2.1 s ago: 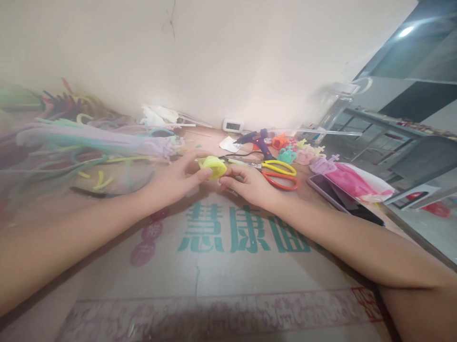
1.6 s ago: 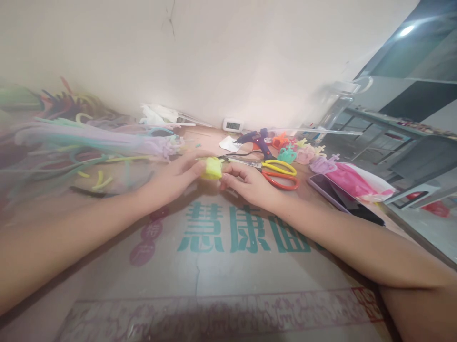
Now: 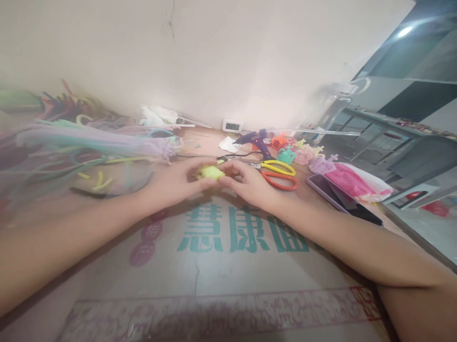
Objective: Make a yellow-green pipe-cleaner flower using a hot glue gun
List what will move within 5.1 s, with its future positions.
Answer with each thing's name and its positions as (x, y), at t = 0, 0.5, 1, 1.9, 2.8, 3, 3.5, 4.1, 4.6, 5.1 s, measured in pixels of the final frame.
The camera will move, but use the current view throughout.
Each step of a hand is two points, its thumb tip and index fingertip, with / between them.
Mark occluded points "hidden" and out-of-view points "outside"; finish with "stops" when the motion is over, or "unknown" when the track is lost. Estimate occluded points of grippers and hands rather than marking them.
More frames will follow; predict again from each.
yellow-green pipe-cleaner flower: (211, 174) (214, 170) (214, 170) (213, 171) (210, 169) (210, 169) (211, 169) (212, 170) (210, 167) (207, 163)
left hand: (217, 179)/(216, 163) (215, 174)/(217, 158) (213, 172)/(216, 160) (212, 166)/(215, 159) (215, 167)/(216, 159) (211, 167)/(215, 160) (215, 167)/(215, 159) (216, 170)/(216, 159) (213, 165)/(210, 156) (212, 159)/(206, 153)
right hand: (218, 179)/(217, 174) (222, 173)/(224, 176) (221, 171)/(221, 179) (223, 174)/(224, 183) (222, 180)/(223, 182) (221, 177)/(221, 184) (219, 181)/(223, 183) (222, 177)/(220, 184) (220, 178)/(224, 183) (220, 179)/(218, 182)

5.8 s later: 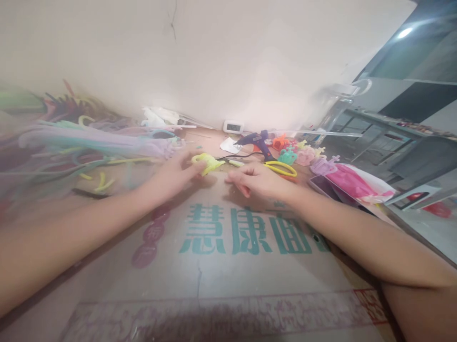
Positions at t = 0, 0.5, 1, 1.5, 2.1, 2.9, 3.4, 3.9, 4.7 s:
yellow-green pipe-cleaner flower: (208, 163) (209, 165) (210, 168) (214, 173) (212, 171) (208, 165) stops
right hand: (225, 174)/(244, 195) (232, 192)/(242, 205) (220, 180)/(217, 167) (219, 186)/(218, 191) (218, 191)/(214, 187) (222, 188)/(220, 195) (224, 189)/(230, 198) (222, 184)/(227, 193) (226, 174)/(229, 180)

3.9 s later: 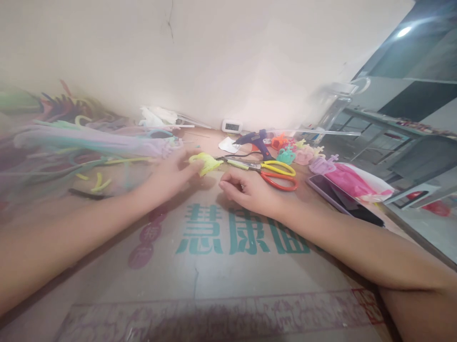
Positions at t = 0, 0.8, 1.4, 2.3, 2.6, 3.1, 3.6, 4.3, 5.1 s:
yellow-green pipe-cleaner flower: (206, 163) (207, 165) (208, 169) (207, 168) (207, 168) (207, 168) (207, 168) (208, 169) (210, 173)
right hand: (220, 184)/(225, 193) (224, 174)/(227, 180) (225, 171)/(224, 174) (224, 175)/(221, 179) (224, 172)/(225, 180) (223, 174)/(226, 181) (225, 173)/(230, 184) (223, 184)/(226, 192) (225, 173)/(216, 176)

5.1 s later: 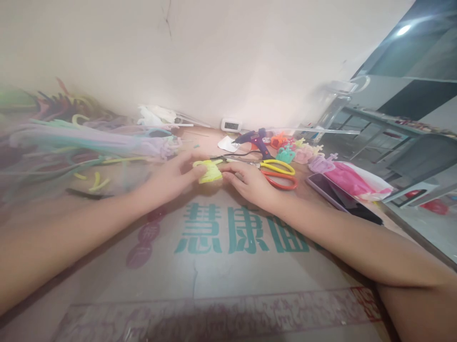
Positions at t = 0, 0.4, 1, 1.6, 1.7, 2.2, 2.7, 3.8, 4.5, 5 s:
right hand: (224, 173)/(215, 175) (222, 173)/(223, 181) (215, 186)/(224, 180) (223, 176)/(224, 181) (226, 174)/(228, 180) (226, 180)/(234, 189) (228, 179)/(220, 173) (273, 135)/(276, 129) (257, 154)/(258, 147) (252, 139)/(254, 143)

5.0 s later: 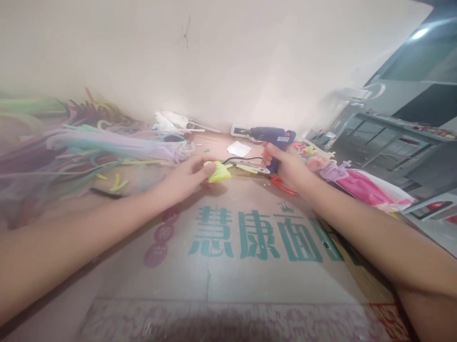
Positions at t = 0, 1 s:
yellow-green pipe-cleaner flower: (218, 172) (209, 165)
dark blue hot glue gun: (273, 139) (254, 168)
left hand: (222, 163)/(222, 165) (205, 150)/(209, 164)
right hand: (263, 145)/(265, 149) (243, 176)/(248, 186)

